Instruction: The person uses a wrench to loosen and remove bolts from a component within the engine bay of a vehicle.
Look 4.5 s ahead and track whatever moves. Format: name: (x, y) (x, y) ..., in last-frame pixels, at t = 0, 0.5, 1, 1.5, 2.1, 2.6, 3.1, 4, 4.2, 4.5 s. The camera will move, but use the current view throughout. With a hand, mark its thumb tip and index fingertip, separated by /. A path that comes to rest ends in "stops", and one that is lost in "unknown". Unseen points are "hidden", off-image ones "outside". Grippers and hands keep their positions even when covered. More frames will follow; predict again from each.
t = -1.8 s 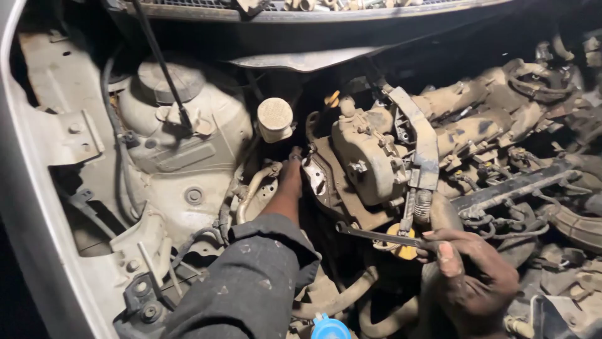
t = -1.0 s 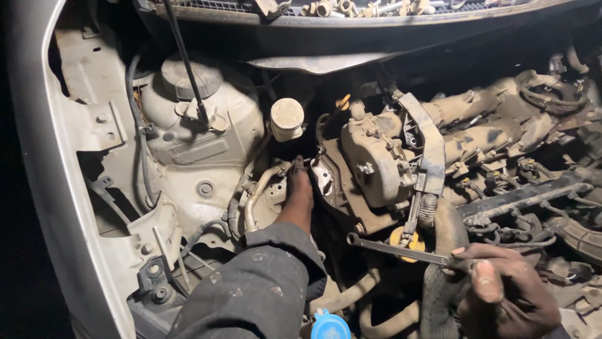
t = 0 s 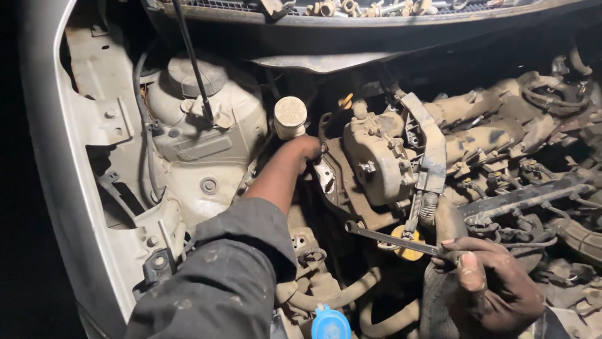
long metal ring wrench: (414, 246) (370, 190) (326, 148) (321, 128) (311, 130) (305, 120) (307, 187) (306, 131) (305, 132) (317, 139)
left hand: (326, 147)/(323, 149) (325, 149)/(325, 150) (319, 146)/(321, 146) (323, 154)/(323, 153) (315, 154)/(316, 155) (320, 150)/(316, 154) stops
right hand: (466, 257)/(463, 259) (424, 218)/(422, 218) (346, 146)/(347, 146) (341, 102)/(351, 103) (323, 121)/(323, 109) (308, 109)/(313, 104) (303, 238)/(296, 213) (317, 124)/(319, 113) (314, 130)/(318, 124) (338, 141)/(332, 127)

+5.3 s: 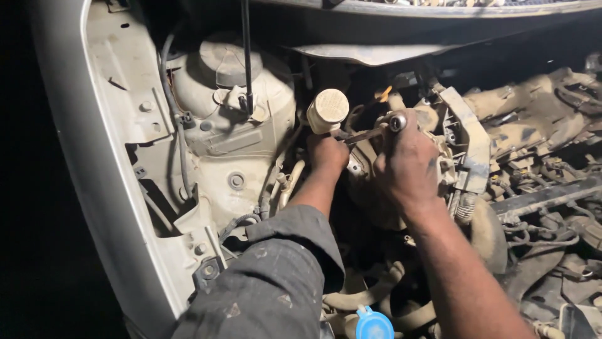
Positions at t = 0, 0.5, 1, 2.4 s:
right hand: (392, 139)/(394, 117) (392, 169)/(422, 149) (354, 88)/(375, 68) (367, 121)/(368, 122)

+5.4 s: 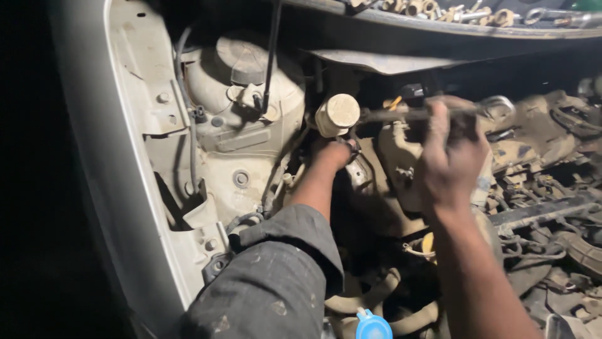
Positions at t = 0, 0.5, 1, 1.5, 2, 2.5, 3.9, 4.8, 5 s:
long metal ring wrench: (428, 113) (502, 237) (501, 227) (480, 207) (390, 157) (383, 121) (383, 116) (395, 151) (393, 161)
right hand: (438, 113)/(432, 111) (514, 237)/(503, 228) (509, 227)/(496, 216) (481, 206)/(475, 195) (398, 158)/(396, 156) (385, 126)/(392, 118) (385, 113)/(386, 112) (396, 146)/(398, 148) (397, 159)/(399, 152)

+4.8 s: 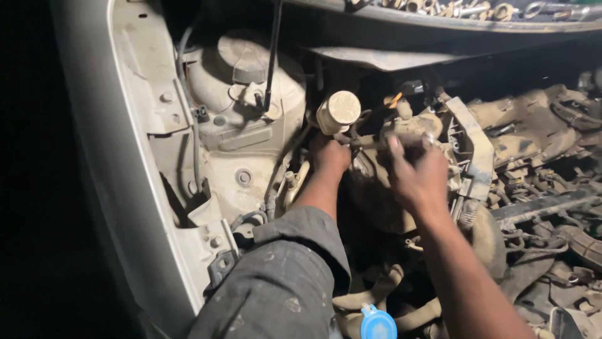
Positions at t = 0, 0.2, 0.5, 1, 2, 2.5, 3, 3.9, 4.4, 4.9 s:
long metal ring wrench: (389, 145) (388, 155) (382, 114) (525, 226) (505, 226) stops
right hand: (391, 140)/(393, 142) (392, 153)/(394, 146) (387, 103)/(386, 103) (544, 230)/(522, 225) (517, 229)/(500, 215) stops

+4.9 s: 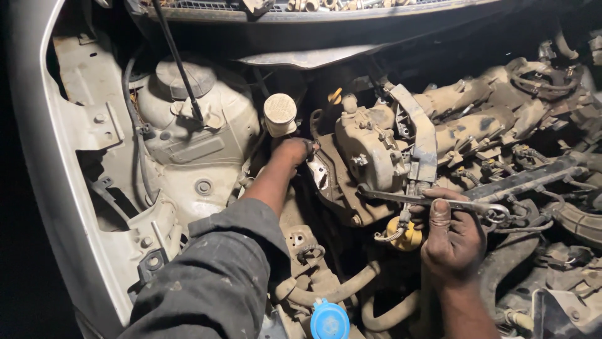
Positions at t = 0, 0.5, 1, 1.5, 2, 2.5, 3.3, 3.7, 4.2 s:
long metal ring wrench: (431, 202) (432, 201) (437, 204) (357, 170) (329, 141) (297, 120) (315, 109) (319, 153) (318, 145)
right hand: (440, 202)/(427, 193) (439, 201)/(428, 193) (445, 204)/(431, 197) (357, 177)/(356, 166) (328, 139)/(332, 135) (298, 129)/(303, 123) (318, 115)/(324, 112) (318, 151)/(323, 143) (316, 144)/(319, 140)

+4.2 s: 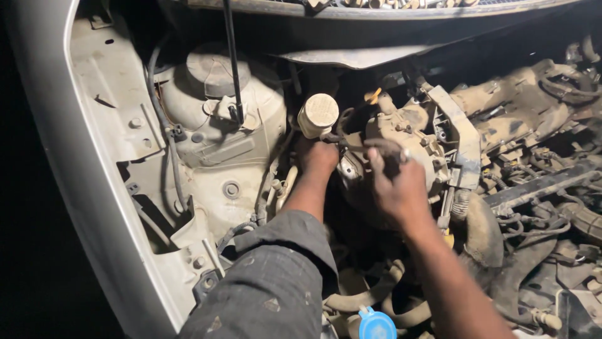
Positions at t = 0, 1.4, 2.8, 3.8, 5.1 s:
long metal ring wrench: (373, 151) (366, 114) (373, 162) (373, 152) (497, 218)
right hand: (372, 150)/(372, 145) (372, 115)/(372, 112) (375, 160)/(376, 150) (377, 154)/(378, 145) (506, 220)/(501, 211)

